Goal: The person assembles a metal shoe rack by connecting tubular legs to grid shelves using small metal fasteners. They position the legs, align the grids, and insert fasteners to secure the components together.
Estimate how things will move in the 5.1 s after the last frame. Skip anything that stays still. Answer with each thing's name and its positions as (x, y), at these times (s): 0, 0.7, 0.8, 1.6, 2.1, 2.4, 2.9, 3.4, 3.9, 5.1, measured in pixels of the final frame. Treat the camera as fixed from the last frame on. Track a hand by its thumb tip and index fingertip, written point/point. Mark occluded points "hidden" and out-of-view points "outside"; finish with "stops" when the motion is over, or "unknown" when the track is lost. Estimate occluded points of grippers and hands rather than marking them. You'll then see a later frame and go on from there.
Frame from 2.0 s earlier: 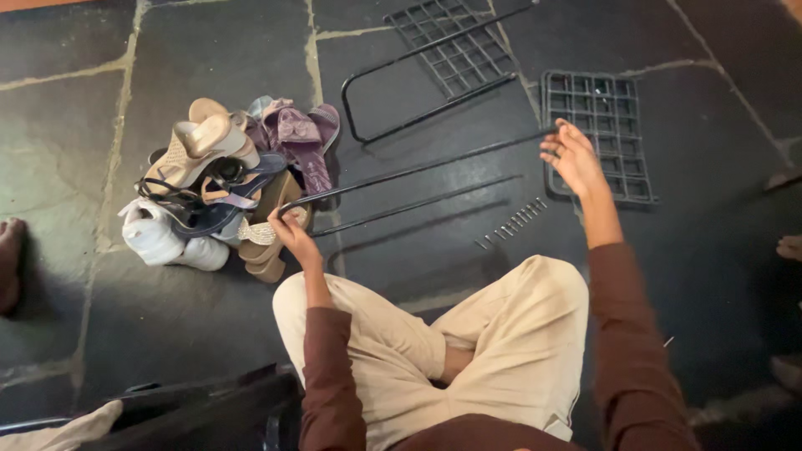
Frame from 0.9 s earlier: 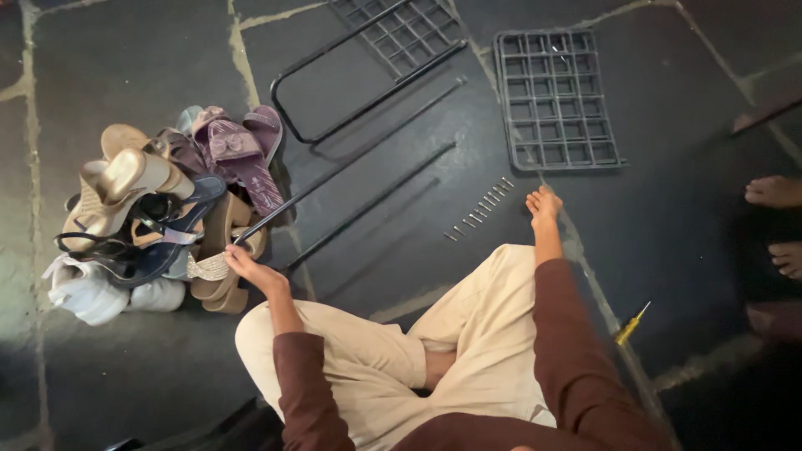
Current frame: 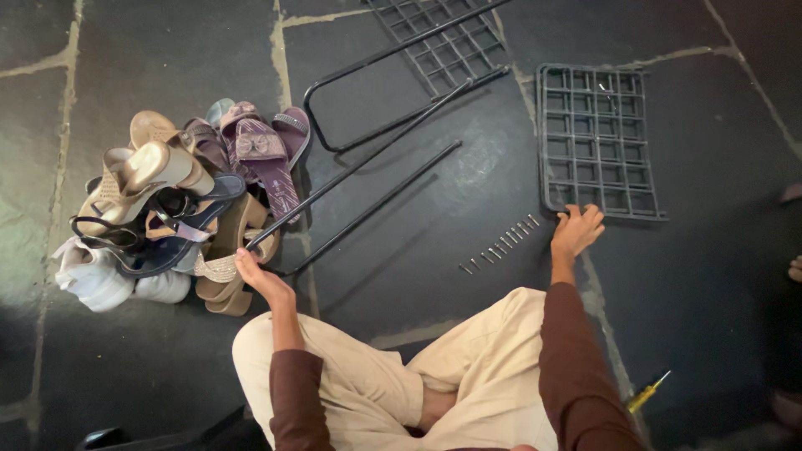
black U-shaped tube frame: (357, 165) (346, 163) (344, 167) (331, 151) (308, 197) (286, 225) (267, 239) (262, 258) (254, 261) (249, 268)
dark gray grid shelf: (598, 140) (636, 146) (661, 188) (644, 223) (485, 237) (444, 257) (433, 248) (394, 262) (395, 254) (649, 245)
left hand: (239, 253)/(252, 258) (231, 258)/(237, 249) (227, 262)/(233, 249) (251, 229)/(249, 244) (230, 261)/(221, 266) (172, 313)/(185, 320) (248, 253)/(241, 268) (299, 221)/(290, 216) (290, 220)/(280, 215) (284, 224)/(272, 219)
right hand: (560, 210)/(569, 204) (624, 223)/(629, 217) (667, 254)/(661, 246) (776, 348)/(723, 333) (601, 298)/(576, 300) (548, 319)/(523, 314) (530, 311)/(504, 311) (475, 280)/(486, 259) (452, 244)/(466, 243) (693, 294)/(667, 283)

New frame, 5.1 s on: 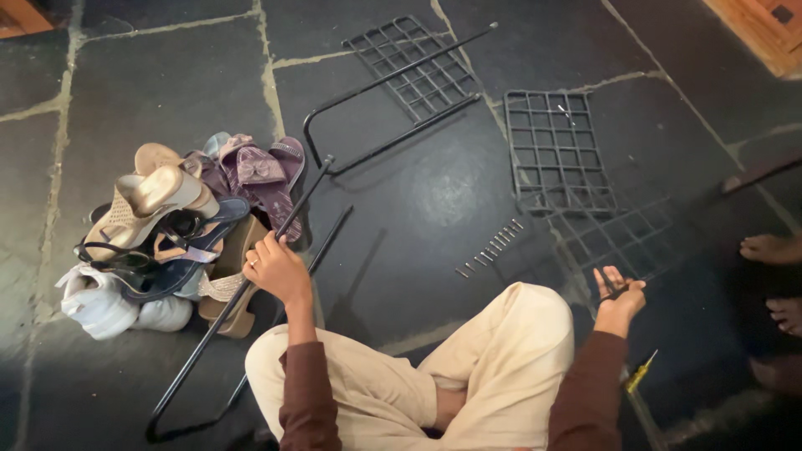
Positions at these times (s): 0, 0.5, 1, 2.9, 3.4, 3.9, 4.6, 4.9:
black U-shaped tube frame: (249, 281) (246, 284) (247, 284) (259, 282) (261, 284) (263, 282) (276, 272) (269, 277)
black U-shaped tube frame with attached grid shelf: (411, 70) (411, 70) (411, 70) hidden (398, 89) (411, 128) stops
dark gray grid shelf: (608, 232) (556, 214) (567, 225) (556, 230) stops
left hand: (282, 237)/(272, 234) (282, 238)/(271, 233) (282, 238)/(272, 234) (295, 228)/(285, 226) (295, 227)/(286, 227) (299, 227)/(289, 227) (319, 225)/(312, 223) (307, 254)/(288, 254)
right hand: (650, 277)/(628, 270) (598, 256)/(581, 254) (617, 256)/(606, 254) unknown

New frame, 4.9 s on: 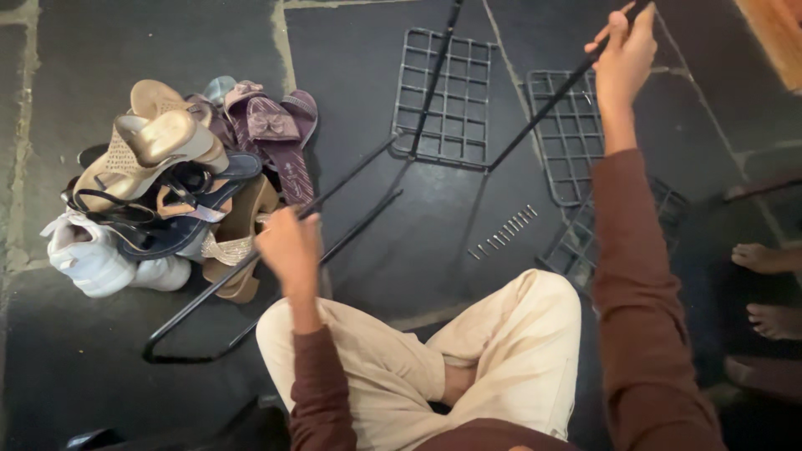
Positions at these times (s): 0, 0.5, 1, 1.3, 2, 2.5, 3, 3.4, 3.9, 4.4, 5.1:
black U-shaped tube frame: (269, 242) (262, 218) (462, 142) (515, 129) (522, 122) (522, 124) (525, 139) (502, 144) (447, 100) (415, 110) (383, 108)
black U-shaped tube frame with attached grid shelf: (445, 99) (462, 104) (476, 112) (471, 99) (479, 96) (470, 107) stops
dark gray grid shelf: (595, 238) (595, 238) (595, 238) (595, 238) (595, 238) (595, 238) (656, 238) (691, 244) (755, 305) (599, 339) (521, 308)
left hand: (312, 221)/(292, 218) (209, 255)/(195, 248) (452, 120)/(445, 111) (529, 120)/(522, 104) (531, 98)/(523, 93) (532, 99)/(525, 90) (530, 117)/(532, 99) (506, 124)/(505, 108) (439, 70)/(434, 66) (401, 75)/(404, 77) (376, 62)/(376, 47)
right hand: (622, 15)/(624, 5) (610, 29)/(592, 46) (597, 34)/(584, 47) (594, 35)/(582, 46) (569, 79)/(568, 76) (536, 172)/(540, 169) (564, 286)/(567, 275) (623, 277)/(624, 268) (794, 332)/(784, 330) (696, 337)/(680, 330) (591, 294)/(580, 292)

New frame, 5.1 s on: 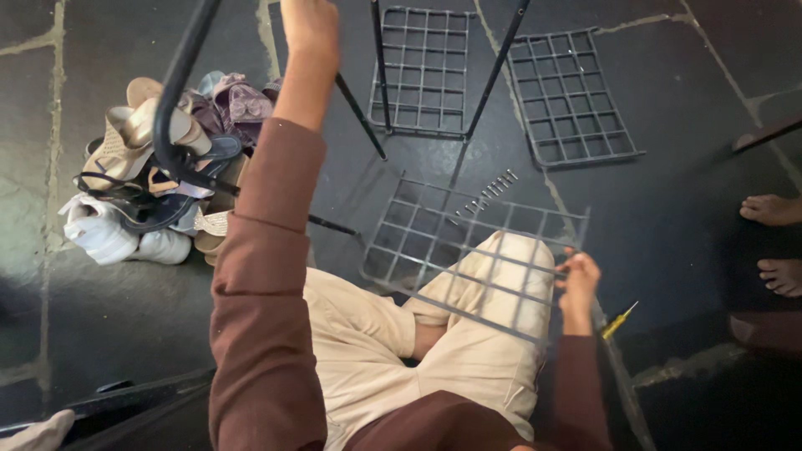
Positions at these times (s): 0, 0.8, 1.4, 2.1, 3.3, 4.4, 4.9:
black U-shaped tube frame: (338, 80) (374, 94) (378, 85) (472, 110) (489, 127) (480, 143) (531, 126)
dark gray grid shelf: (474, 257) (465, 250) (459, 248) (492, 279) (477, 290) (470, 306) (470, 306)
left hand: (322, 37)/(322, 22) (370, 61)/(363, 51) (381, 57)/(375, 42) (478, 81)/(474, 69) (502, 100)/(501, 87) (500, 141)/(503, 131) (399, 214)/(385, 192)
right hand: (579, 251)/(568, 251) (570, 256)/(570, 255) (564, 257)/(571, 252) (602, 295)/(606, 288) (592, 298)/(595, 297) (477, 164)/(475, 170) (505, 144)/(498, 144)

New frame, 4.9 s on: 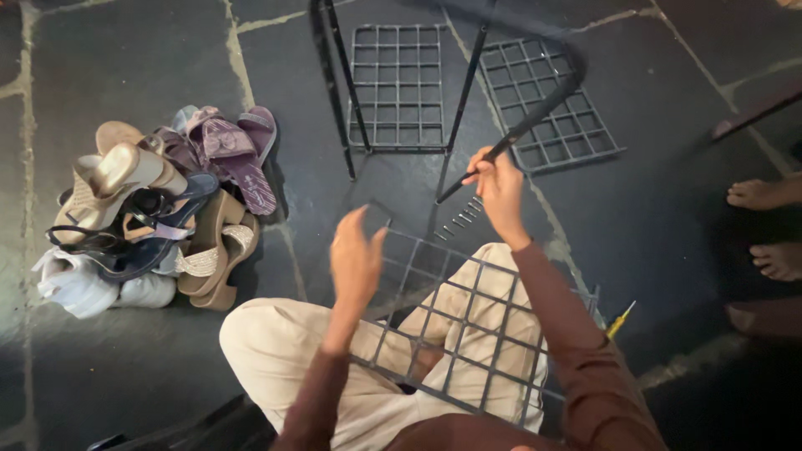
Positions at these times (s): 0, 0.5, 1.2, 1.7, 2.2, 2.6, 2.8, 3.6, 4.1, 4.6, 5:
black U-shaped tube frame: (508, 140) (582, 151) (565, 125) (544, 106) (556, 93) (754, 102) (712, 57) (540, 29) (729, 150) (635, 155) (484, 140)
dark gray grid shelf: (466, 326) (459, 327) (420, 300) (422, 318) (429, 317) (432, 315) (436, 311) (430, 246) (474, 286) (436, 305) (411, 318)
left hand: (384, 239)/(367, 219) (417, 374)/(414, 374) (358, 237)/(369, 229) (352, 266)/(362, 257) (359, 269)/(367, 258) (366, 267)/(374, 255) (367, 261)/(376, 250) (373, 194)/(383, 185) (425, 205)/(439, 199) (383, 231)/(395, 220) (336, 274)/(342, 265)
right hand: (484, 160)/(477, 160) (551, 160)/(542, 162) (542, 144)/(533, 145) (529, 121)/(520, 125) (540, 107)/(529, 110) (747, 97)/(730, 106) (711, 49)/(699, 56) (552, 13)/(543, 22) (732, 143)/(723, 144) (612, 161)/(597, 164) (466, 161)/(459, 165)

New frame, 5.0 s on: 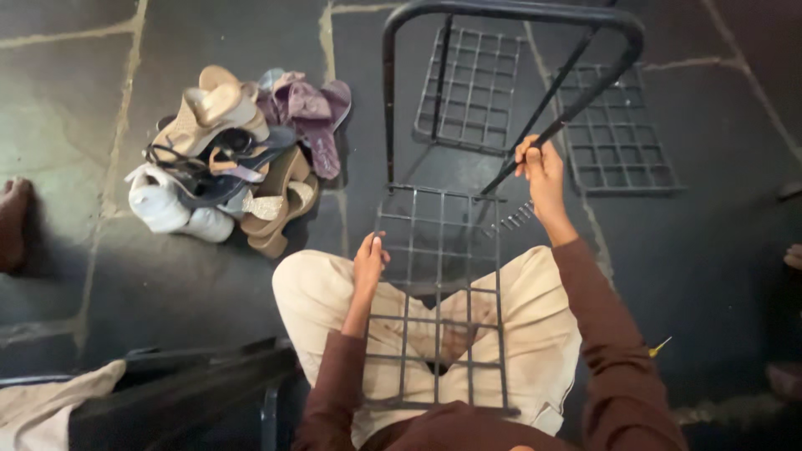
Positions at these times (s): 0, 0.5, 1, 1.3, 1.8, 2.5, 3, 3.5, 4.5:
black U-shaped tube frame: (551, 130) (530, 132) (524, 130) (529, 123) (528, 125) (535, 121) (550, 126) (599, 194) (566, 245)
dark gray grid shelf: (439, 294) (437, 304) (433, 310) (437, 312) (439, 308) (442, 308) (444, 309) (414, 304) (362, 190)
left hand: (377, 240)/(383, 234) (388, 255)/(373, 251) (392, 233)/(374, 226) (396, 215)/(385, 215) (391, 205)/(387, 204) (398, 216)/(393, 198) (393, 215)/(393, 201) (372, 189)/(378, 180) (407, 116)/(407, 112)
right hand: (531, 147)/(523, 151) (516, 147)/(510, 153) (512, 143)/(506, 150) (514, 142)/(507, 148) (515, 141)/(508, 146) (518, 144)/(509, 148) (533, 146)/(522, 150) (578, 193)/(563, 193) (556, 238)/(548, 229)

